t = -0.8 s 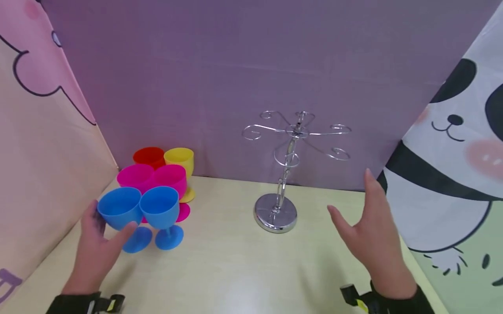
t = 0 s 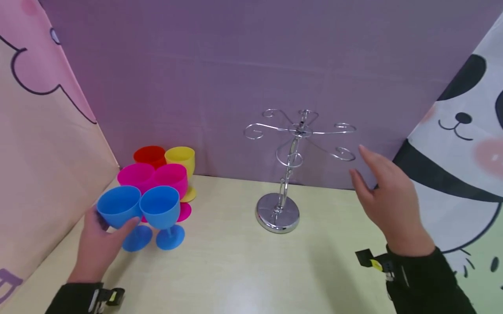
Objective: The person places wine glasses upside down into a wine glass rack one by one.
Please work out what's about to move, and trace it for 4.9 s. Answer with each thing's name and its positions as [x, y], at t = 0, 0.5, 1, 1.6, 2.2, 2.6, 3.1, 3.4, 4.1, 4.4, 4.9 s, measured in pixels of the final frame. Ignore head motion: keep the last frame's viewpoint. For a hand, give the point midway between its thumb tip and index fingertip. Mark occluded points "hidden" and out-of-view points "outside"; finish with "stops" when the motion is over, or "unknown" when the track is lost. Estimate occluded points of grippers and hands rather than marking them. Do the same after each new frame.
blue plastic wine glass: [125, 215] [124, 216] [120, 222] [120, 233] [152, 241] [181, 239] [205, 244] [213, 249] [227, 254] stops
left hand: [121, 209] [119, 211] [113, 216] [113, 227] [149, 235] [179, 230] [203, 236] [211, 243] [226, 248] [225, 245] [230, 243]
right hand: [355, 161] [352, 160] [348, 160] [346, 163] [340, 166] [335, 168] [326, 170] [316, 169] [299, 167] stops

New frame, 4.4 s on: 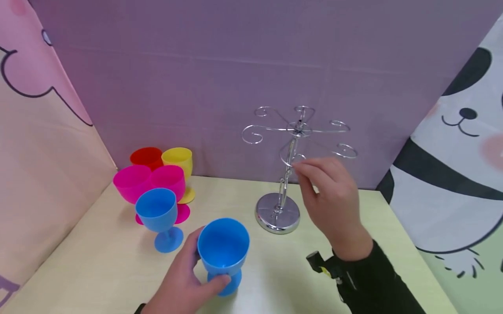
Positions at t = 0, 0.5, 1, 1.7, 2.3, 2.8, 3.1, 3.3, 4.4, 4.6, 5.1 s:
blue plastic wine glass: [224, 254] [226, 256] [221, 246] [213, 231] [216, 218] [232, 222] [243, 227] [242, 227] [277, 239] [276, 242] [270, 251]
left hand: [222, 248] [227, 247] [216, 236] [189, 216] [185, 209] [207, 218] [221, 227] [220, 227] [232, 225] [235, 229] [249, 246]
right hand: [298, 168] [297, 170] [305, 173] [299, 209] [250, 228] [271, 222] [282, 221] [281, 221] [311, 212] [308, 212] [289, 224]

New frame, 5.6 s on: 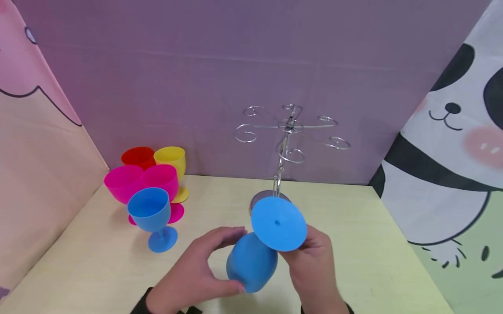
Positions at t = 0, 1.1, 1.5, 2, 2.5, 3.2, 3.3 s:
blue plastic wine glass: [258, 250] [240, 234] [238, 232] [251, 229] [274, 222] [305, 193] hidden
left hand: [247, 253] [236, 240] [232, 237] [246, 235] [267, 229] [293, 199] unknown
right hand: [275, 226] [265, 228] [252, 235] [263, 234] [284, 229] [314, 200] unknown

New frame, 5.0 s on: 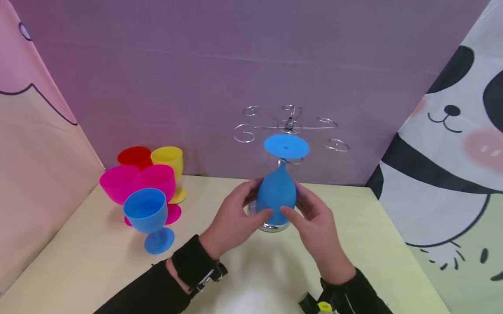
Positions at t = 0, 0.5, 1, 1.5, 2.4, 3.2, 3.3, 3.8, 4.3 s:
left hand: [270, 195] [276, 195] [275, 195] [273, 196] [222, 210] [159, 207] [148, 204] [134, 206] [139, 208]
right hand: [288, 193] [294, 195] [292, 194] [292, 195] [308, 220] [321, 223] [320, 223] [315, 225] [347, 189]

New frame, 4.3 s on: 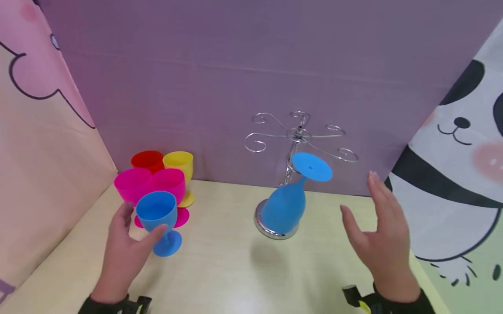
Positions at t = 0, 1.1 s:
right hand: [357, 195] [357, 160]

